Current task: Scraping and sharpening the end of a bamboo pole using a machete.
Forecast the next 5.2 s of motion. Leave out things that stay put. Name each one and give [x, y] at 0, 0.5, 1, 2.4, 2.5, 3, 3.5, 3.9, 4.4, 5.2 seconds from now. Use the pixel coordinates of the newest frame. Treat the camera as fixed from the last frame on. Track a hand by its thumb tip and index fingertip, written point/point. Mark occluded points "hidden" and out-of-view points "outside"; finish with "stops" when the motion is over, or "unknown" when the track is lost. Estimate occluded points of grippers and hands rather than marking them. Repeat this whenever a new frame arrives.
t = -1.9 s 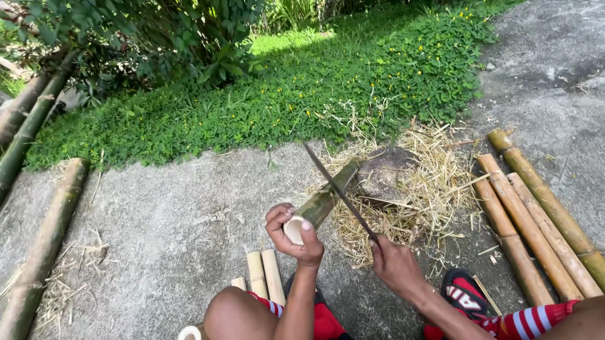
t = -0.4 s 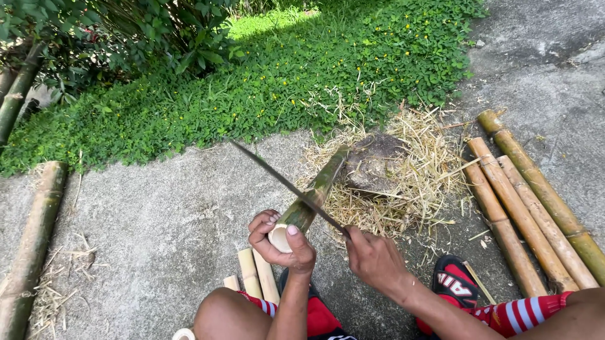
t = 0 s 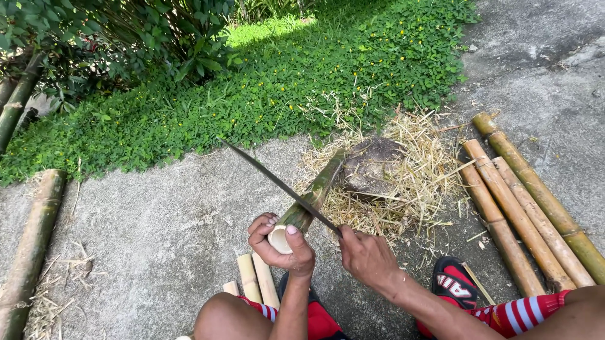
green bamboo tube: [314, 196] [312, 193] [307, 197] [336, 166] [335, 166] [324, 179] [318, 171] [328, 165] [333, 170] [326, 177]
machete: [288, 192] [281, 197] [342, 180] [392, 123] [388, 122] [358, 127] [334, 146] [294, 168] [302, 172] [283, 184]
right hand: [343, 239]/[342, 236] [348, 230]/[346, 228] [372, 222]/[372, 227] [361, 180]/[373, 154] [361, 177]/[371, 156] [339, 191]/[348, 170] [353, 206]/[348, 197] [348, 221]/[346, 204] [355, 217]/[354, 211] [347, 224]/[346, 218]

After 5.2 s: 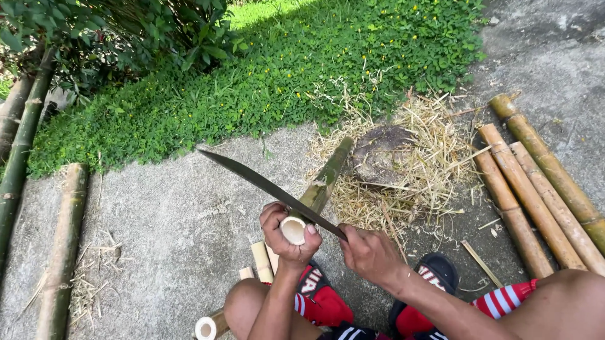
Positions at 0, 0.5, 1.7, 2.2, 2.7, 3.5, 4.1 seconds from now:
machete: [279, 194] [302, 177] [341, 182] [302, 179] [298, 172] [293, 189] [336, 169]
left hand: [310, 224]/[284, 215] [304, 220]/[279, 212] [297, 223]/[274, 212] [301, 229]/[276, 219] [298, 221]/[274, 211] [293, 220]/[270, 208] [288, 217]/[268, 207]
right hand: [343, 234]/[343, 227] [348, 220]/[351, 218] [368, 225]/[367, 227] [346, 233]/[346, 231] [349, 224]/[349, 223] [342, 231]/[342, 227] [365, 204]/[367, 212]

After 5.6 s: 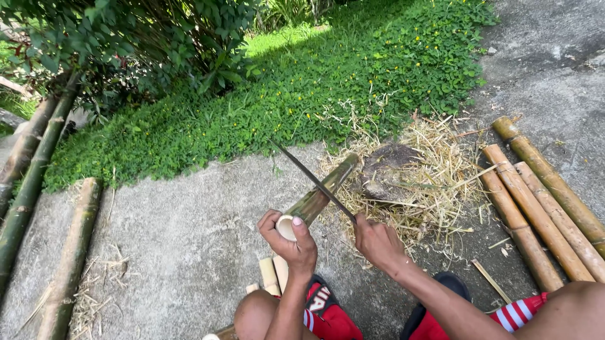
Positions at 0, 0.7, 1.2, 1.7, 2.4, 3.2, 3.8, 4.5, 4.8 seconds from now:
machete: [318, 183] [286, 202] [310, 186] [309, 186] [338, 181] [278, 204] [287, 198] [305, 189] [311, 187]
left hand: [296, 216]/[278, 211] [295, 217]/[278, 211] [293, 221]/[276, 214] [295, 219]/[277, 213] [294, 218]/[276, 211] [303, 228]/[285, 219] [304, 224]/[285, 216] stops
right hand: [359, 224]/[356, 224] [338, 241]/[337, 236] [349, 227]/[348, 229] [351, 226]/[350, 226] [361, 215]/[360, 221] [340, 249]/[340, 239] [346, 242]/[345, 237] [350, 233]/[350, 231] [354, 228]/[353, 226]

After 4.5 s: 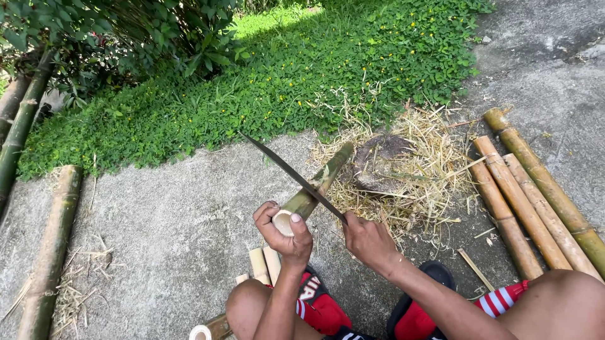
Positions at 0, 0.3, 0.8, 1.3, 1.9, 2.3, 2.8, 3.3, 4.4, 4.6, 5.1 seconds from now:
machete: [302, 181] [307, 180] [313, 185] [290, 187] [284, 195] [299, 178] [356, 186] [287, 187] [279, 191] [289, 193] [278, 199]
left hand: [297, 217]/[278, 210] [297, 216]/[278, 209] [295, 215]/[276, 208] [294, 214]/[276, 209] [292, 216]/[273, 210] [292, 211]/[272, 207] [302, 211]/[279, 203] [313, 219]/[288, 208] [302, 227]/[275, 218] stops
right hand: [346, 226]/[347, 224] [351, 221]/[350, 219] [354, 227]/[351, 228] [340, 235]/[339, 227] [344, 228]/[343, 227] [351, 220]/[349, 222] [375, 234]/[372, 228] [345, 248]/[344, 233] [343, 249]/[342, 234] [343, 246]/[344, 235] [346, 242]/[346, 231]

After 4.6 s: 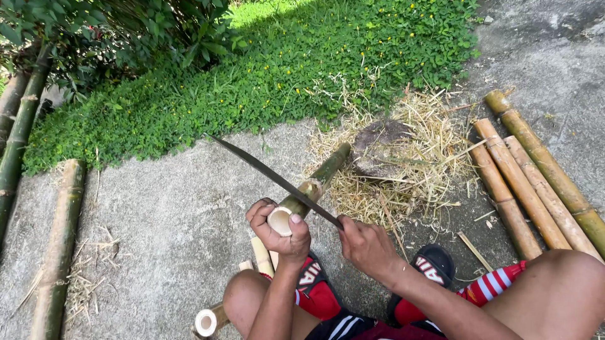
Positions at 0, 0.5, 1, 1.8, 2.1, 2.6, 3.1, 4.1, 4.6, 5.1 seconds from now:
machete: [285, 184] [274, 191] [310, 182] [266, 191] [262, 195] [263, 199] [303, 174] [272, 202] [333, 179] [329, 187]
left hand: [298, 218]/[272, 209] [295, 216]/[270, 209] [295, 221]/[271, 213] [294, 222]/[271, 216] [291, 222]/[268, 214] [289, 220]/[267, 213] [287, 219]/[266, 212] [286, 219]/[264, 215] [278, 216]/[256, 212] [284, 222]/[263, 207]
right hand: [340, 236]/[341, 225] [343, 232]/[343, 221] [354, 225]/[354, 224] [336, 239]/[336, 229] [335, 241]/[335, 231] [337, 237]/[338, 230] [349, 224]/[350, 225] [337, 239]/[339, 234] [362, 222]/[360, 225] [364, 245]/[360, 244]

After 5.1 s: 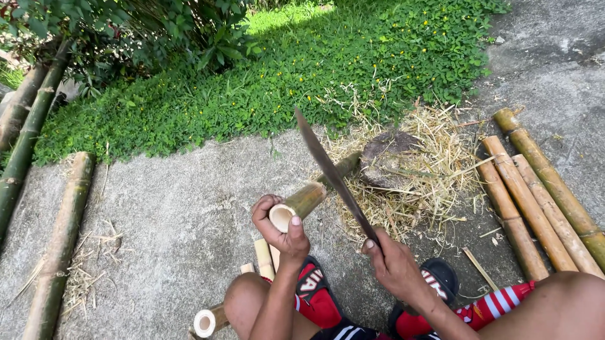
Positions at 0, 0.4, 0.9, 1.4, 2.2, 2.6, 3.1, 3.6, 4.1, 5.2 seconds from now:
machete: [338, 184] [282, 191] [286, 186] [299, 180] [302, 185] [278, 190] [291, 180] [301, 179] [318, 179] [299, 183]
left hand: [295, 216]/[274, 200] [309, 220]/[284, 212] [311, 218]/[285, 212] [313, 218]/[286, 211] [304, 215]/[280, 210] [310, 218]/[285, 211] [307, 215]/[283, 208] [304, 215]/[280, 207] [299, 210]/[276, 205] [315, 225]/[287, 211]
right hand: [371, 244]/[367, 242] [345, 247]/[343, 230] [349, 240]/[349, 226] [353, 235]/[353, 225] [354, 232]/[355, 226] [345, 240]/[345, 226] [347, 234]/[346, 223] [354, 229]/[354, 224] [361, 225]/[360, 226] [350, 235]/[351, 225]

